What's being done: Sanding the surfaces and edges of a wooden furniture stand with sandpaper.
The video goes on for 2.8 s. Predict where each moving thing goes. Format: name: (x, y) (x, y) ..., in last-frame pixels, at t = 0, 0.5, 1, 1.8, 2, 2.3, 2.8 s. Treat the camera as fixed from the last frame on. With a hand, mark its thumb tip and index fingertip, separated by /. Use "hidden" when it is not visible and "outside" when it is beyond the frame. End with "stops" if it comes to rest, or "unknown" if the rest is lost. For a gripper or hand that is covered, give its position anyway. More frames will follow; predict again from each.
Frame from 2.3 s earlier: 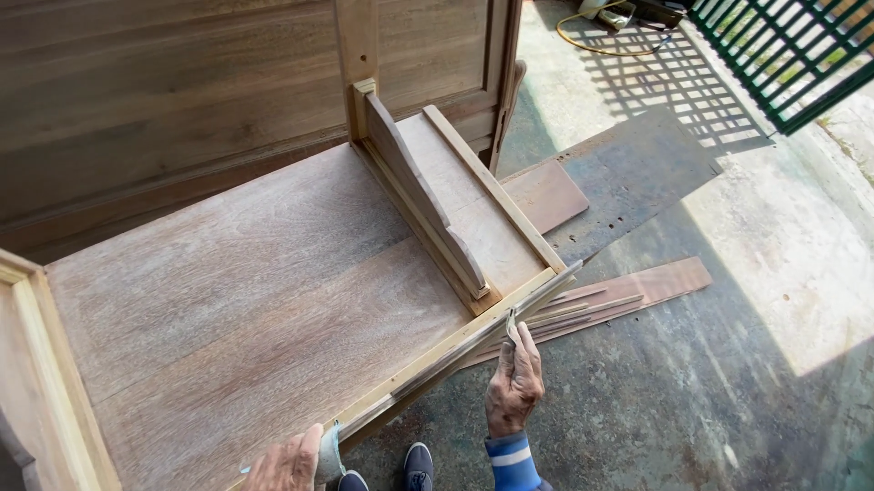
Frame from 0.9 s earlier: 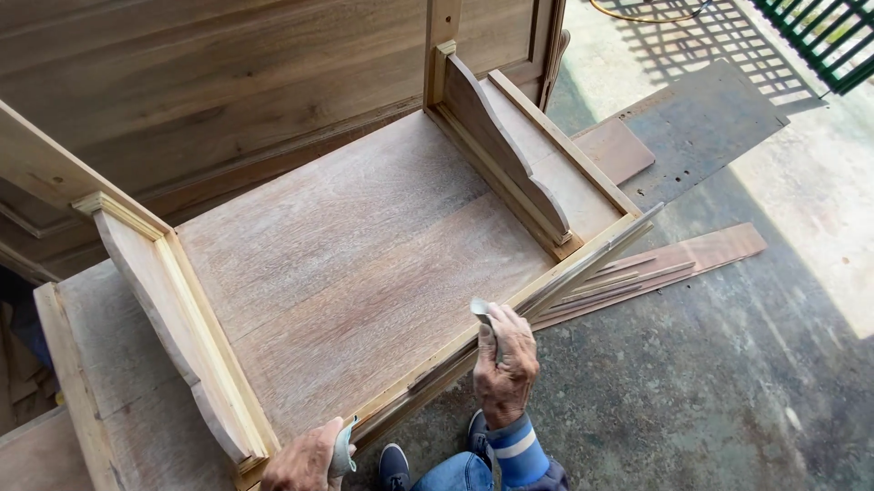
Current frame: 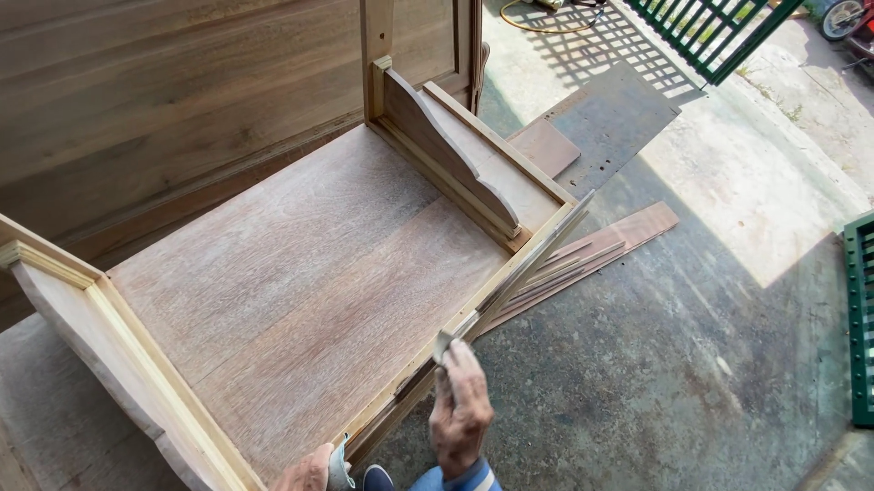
folded gray sandpaper: (445, 345) (472, 315) (455, 340) (473, 311) (413, 378) (359, 428) (315, 458)
pale blue sandpaper piece: (339, 468) (342, 472) (346, 465) (344, 464) (350, 468) outside outside
left hand: (345, 459)/(337, 441) (335, 465)/(337, 453) (339, 470)/(332, 437) (328, 460)/(339, 439) (329, 477)/(327, 442) outside outside
right hand: (442, 366)/(447, 348) (467, 337)/(472, 323) (443, 367)/(444, 351) (457, 341)/(460, 329) (418, 395)/(417, 377) (355, 455)/(357, 435) (326, 476)/(318, 462)

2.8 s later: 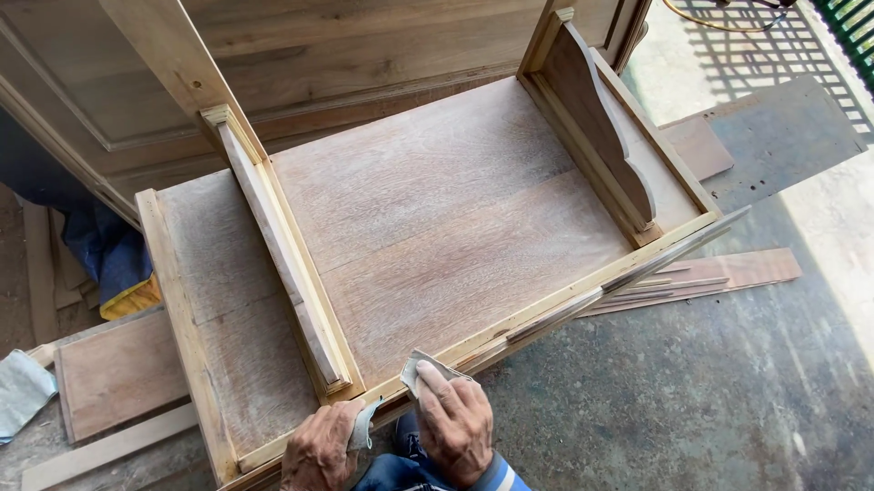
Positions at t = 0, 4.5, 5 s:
folded gray sandpaper: (421, 370) (433, 364) (386, 381)
pale blue sandpaper piece: (363, 426) hidden (333, 459)
right hand: (427, 389)/(423, 374) (448, 379)/(459, 346) (380, 408)/(391, 371)

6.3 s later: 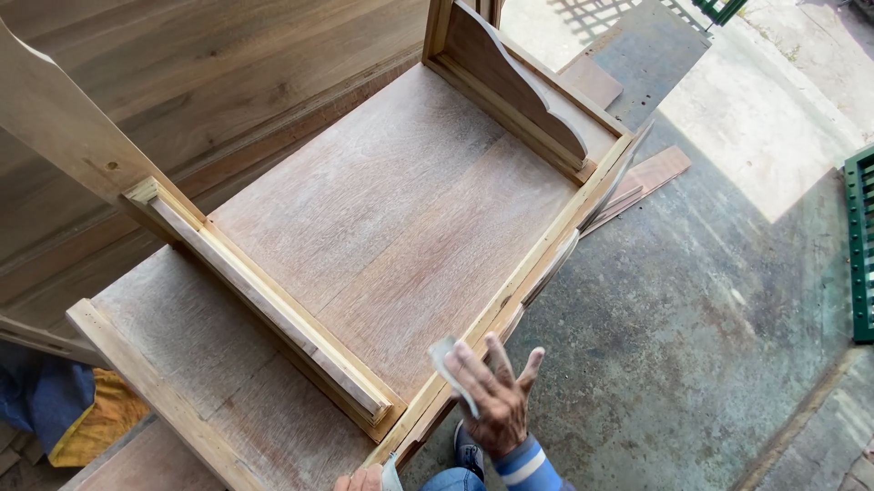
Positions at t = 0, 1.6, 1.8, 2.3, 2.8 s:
folded gray sandpaper: (447, 361) (480, 324) (479, 340) (511, 313) (491, 330)
left hand: (378, 468)/(376, 463) (430, 465)/(440, 451) (484, 375)/(522, 349) (488, 351)/(513, 323) (489, 364)/(507, 334)
right hand: (447, 384)/(444, 357) (484, 345)/(478, 317) (491, 363)/(488, 334) (504, 350)/(516, 321) (489, 350)/(503, 321)

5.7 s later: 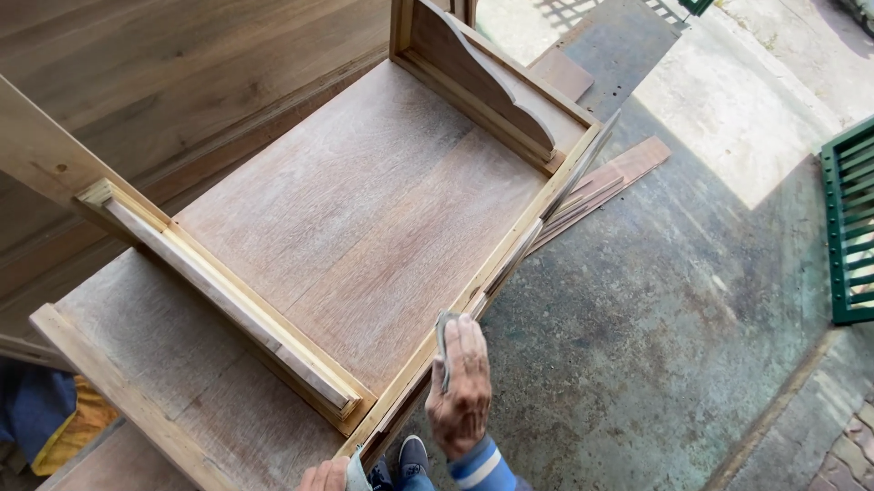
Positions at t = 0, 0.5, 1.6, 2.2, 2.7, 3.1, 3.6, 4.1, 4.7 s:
folded gray sandpaper: (445, 334) (447, 311) (379, 405) (414, 339) (468, 285) (468, 295) (449, 323) (467, 288) (431, 331)
pale blue sandpaper piece: (358, 473) (352, 472) (346, 468) (348, 472) (346, 467) (383, 416) (376, 424) (380, 419) (381, 416)
left hand: (339, 490)/(343, 468) (333, 475)/(338, 446) (329, 474)/(334, 441) (336, 490)/(339, 448) (334, 475)/(341, 437) (382, 426)/(373, 398) (378, 428)/(373, 399) (376, 423)/(376, 392) (378, 423)/(374, 399)
right hand: (437, 353)/(453, 319) (433, 343)/(446, 310) (384, 438)/(382, 405) (411, 378)/(408, 352) (460, 317)/(464, 287) (458, 317)/(473, 290) (435, 351)/(453, 322) (461, 303)/(472, 283) (424, 357)/(439, 326)

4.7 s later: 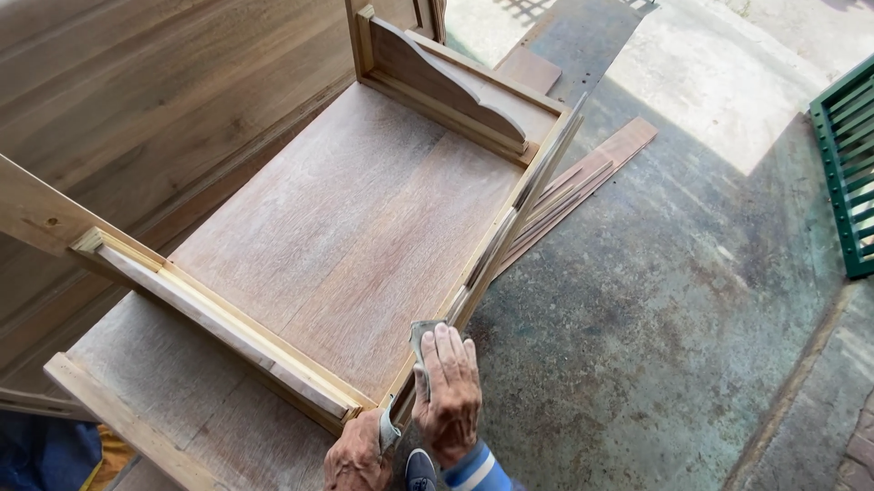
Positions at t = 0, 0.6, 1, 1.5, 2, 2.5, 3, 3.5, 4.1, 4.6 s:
folded gray sandpaper: (423, 338) (438, 315) (385, 381) (385, 383) (416, 332) (427, 387) (435, 373) (454, 328) (422, 375) (429, 361)
pale blue sandpaper piece: (388, 427) (385, 446) (386, 440) (377, 447) (375, 451) (375, 456) (372, 456) (370, 463) stops
left hand: (386, 435)/(379, 412) (372, 459)/(374, 450) (372, 459)/(372, 444) (366, 467)/(367, 437) (368, 464)/(365, 439) (381, 458)/(367, 452) (374, 463)/(368, 441) (363, 455)/(364, 443) stops
right hand: (420, 364)/(430, 332) (430, 327)/(438, 300) (382, 424)/(387, 385) (397, 414)/(392, 378) (426, 359)/(416, 335) (428, 413)/(426, 382) (433, 371)/(428, 360) (452, 329)/(455, 331) (432, 363)/(432, 358) (434, 353)/(427, 359)

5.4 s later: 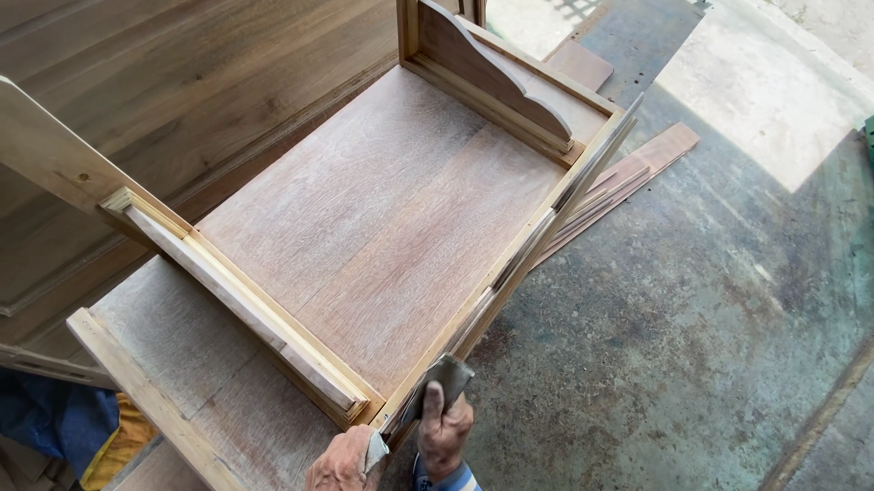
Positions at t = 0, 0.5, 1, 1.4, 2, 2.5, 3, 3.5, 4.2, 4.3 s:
folded gray sandpaper: (441, 385) (430, 382) (433, 375) (427, 379) (394, 414) (415, 393) (453, 337) (456, 334) (437, 359) (441, 345)
pale blue sandpaper piece: (376, 450) (375, 451) (379, 447) (379, 447) (365, 464) stops
left hand: (388, 444)/(374, 433) (385, 446)/(372, 436) (381, 454)/(373, 440) (370, 460)/(369, 448) (343, 462)/(344, 466) (339, 468)/(345, 465) (367, 479)/(349, 466) (365, 481)/(348, 462) (354, 476)/(348, 465) (355, 471)/(346, 465)
right hand: (452, 380)/(436, 389) (435, 379)/(422, 395) (438, 364)/(433, 361) (427, 376)/(424, 372) (403, 402)/(399, 389) (413, 388)/(413, 377) (440, 342)/(440, 342) (448, 339)/(450, 337) (432, 362)/(431, 359) (441, 351)/(439, 359)

